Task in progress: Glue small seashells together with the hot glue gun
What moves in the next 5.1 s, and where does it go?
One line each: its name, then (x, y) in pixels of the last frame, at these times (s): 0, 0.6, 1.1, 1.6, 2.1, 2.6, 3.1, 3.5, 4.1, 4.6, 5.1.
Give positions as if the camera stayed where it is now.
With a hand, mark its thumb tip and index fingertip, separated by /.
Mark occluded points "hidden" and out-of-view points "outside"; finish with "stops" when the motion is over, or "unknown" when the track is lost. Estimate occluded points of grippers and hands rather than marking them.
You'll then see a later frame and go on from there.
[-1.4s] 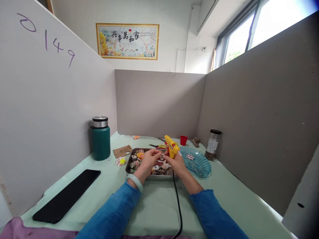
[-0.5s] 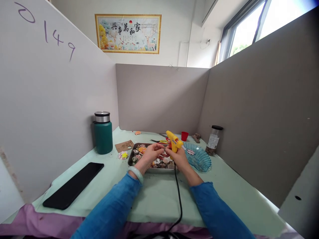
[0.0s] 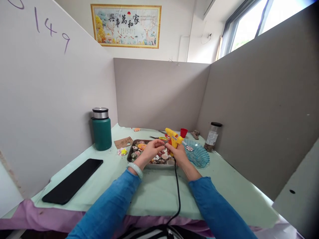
small brown and white seashell piece: (164, 144) (163, 146) (154, 140) (153, 138) (153, 138) (155, 137) stops
left hand: (167, 147)/(165, 145) (164, 144)/(162, 145) (154, 138)/(153, 138) (153, 136)/(152, 136) (153, 135)/(152, 135) (153, 135)/(153, 135) (153, 135)/(153, 135) (153, 135)/(154, 135) stops
right hand: (166, 143)/(168, 140) (167, 142)/(168, 140) (166, 146)/(165, 148) stops

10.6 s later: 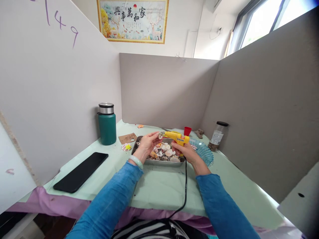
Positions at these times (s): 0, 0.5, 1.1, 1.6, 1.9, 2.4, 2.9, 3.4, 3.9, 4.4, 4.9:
yellow hot glue gun: (178, 137) (179, 137) (178, 138) (178, 137) (179, 138) (178, 138) (172, 140) (164, 152) (167, 155) stops
small brown and white seashell piece: (160, 136) (160, 136) (161, 137) (160, 136) (161, 136) (161, 136) (156, 132) (160, 134) (167, 142) (169, 143) (170, 144)
left hand: (159, 134)/(160, 132) (159, 134)/(159, 132) (160, 134)/(160, 133) (160, 134)/(160, 133) (159, 134)/(160, 133) (159, 134)/(160, 133) (155, 131)/(155, 130) (159, 133)/(159, 131) (166, 139)/(167, 138) (167, 141)/(169, 140) (169, 142)/(171, 138)
right hand: (172, 144)/(173, 146) (173, 143)/(173, 146) (172, 143)/(173, 146) (173, 143)/(173, 145) (173, 142)/(174, 146) (172, 143)/(172, 146) (168, 146)/(169, 145) (165, 155)/(166, 151) (172, 139)/(169, 138) (172, 141)/(171, 140) (176, 137)/(175, 138)

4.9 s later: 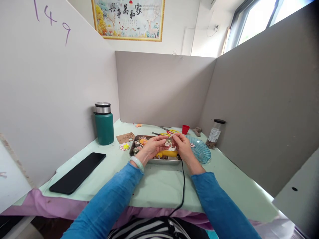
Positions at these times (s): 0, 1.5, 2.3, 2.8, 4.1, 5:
right hand: (174, 136)/(173, 137) (169, 141)/(169, 144) (169, 140)/(168, 143) (171, 139)/(169, 139) (168, 141)/(166, 138) (170, 137)/(169, 139)

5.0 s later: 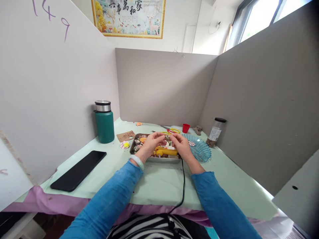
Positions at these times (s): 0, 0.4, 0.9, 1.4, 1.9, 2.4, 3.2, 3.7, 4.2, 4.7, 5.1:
yellow hot glue gun: (165, 152) (165, 152) (165, 152) (165, 152) (165, 152) (165, 152) (165, 152) (165, 152) (164, 150) (179, 132) (177, 133)
small brown and white seashell piece: (167, 137) (168, 137) (167, 137) (167, 137) (178, 134) (198, 143) (196, 145) stops
left hand: (166, 137)/(166, 136) (169, 140)/(167, 136) (168, 140)/(166, 136) (168, 139)/(165, 135) (167, 137)/(166, 137) (166, 139)/(166, 139) (169, 140)/(168, 139) (166, 137)/(165, 140) (153, 129)/(153, 135) (152, 133)/(153, 136) (153, 134)/(154, 135)
right hand: (171, 136)/(169, 138) (171, 136)/(170, 141) (169, 138)/(169, 136) (169, 138)/(168, 137) (178, 135)/(179, 135) (198, 143)/(200, 142) (169, 139)/(170, 142) (167, 141)/(169, 145) (166, 153)/(167, 151) (175, 136)/(175, 138) (172, 138)/(171, 138)

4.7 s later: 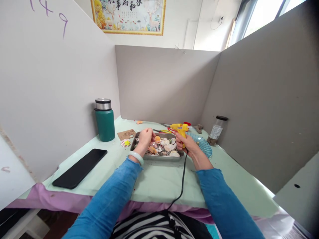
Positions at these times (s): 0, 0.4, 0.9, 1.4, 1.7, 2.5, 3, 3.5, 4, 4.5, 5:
small pale seashell: hidden hidden hidden hidden hidden hidden hidden (159, 141) (161, 138) (165, 140) (165, 139)
left hand: (153, 132)/(154, 134) (154, 133)/(155, 133) (152, 132)/(152, 134) (155, 141)/(156, 142) (153, 147)/(156, 147) (153, 147)/(156, 148) (155, 148)/(158, 148) (157, 143)/(160, 143) (160, 141)/(162, 140) (167, 144)/(166, 143) (162, 141)/(164, 140)
right hand: (176, 134)/(176, 136) (173, 136)/(172, 136) (172, 136)/(172, 136) (172, 136)/(171, 136) (172, 136)/(171, 136) (172, 137)/(171, 137) (172, 137)/(171, 137) (172, 137)/(171, 136) (171, 137)/(171, 137) (169, 141)/(169, 136) (169, 140)/(169, 137)

